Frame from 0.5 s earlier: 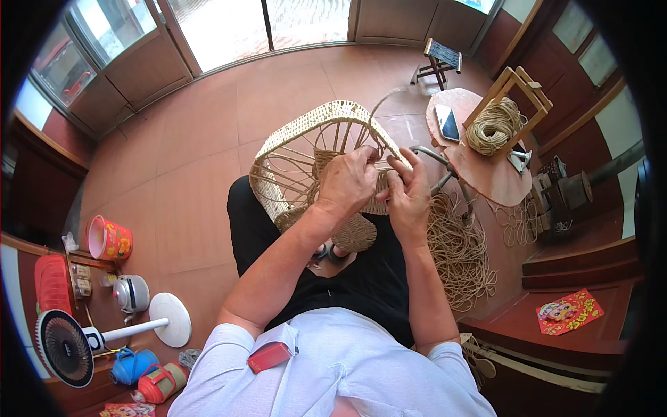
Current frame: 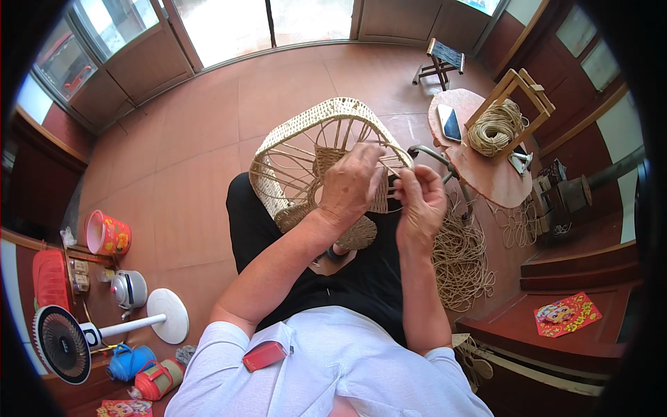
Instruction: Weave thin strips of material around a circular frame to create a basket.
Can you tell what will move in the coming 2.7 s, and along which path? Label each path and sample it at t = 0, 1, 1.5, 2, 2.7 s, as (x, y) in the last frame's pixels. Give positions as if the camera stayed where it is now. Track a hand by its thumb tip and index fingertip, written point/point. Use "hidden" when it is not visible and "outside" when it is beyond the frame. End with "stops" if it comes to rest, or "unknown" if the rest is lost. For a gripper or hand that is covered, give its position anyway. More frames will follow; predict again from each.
thin tan weaving strand: (388, 146) (348, 165) (347, 119) (303, 125) (334, 117)
left hand: (381, 165)/(378, 155) (363, 144)/(367, 134) (359, 145)/(359, 137) (288, 132)/(292, 124) (305, 136)/(308, 103)
right hand: (407, 172)/(416, 167) (359, 171)/(361, 150) (357, 173)/(361, 149) (339, 171)/(337, 143) (318, 168)/(323, 137)

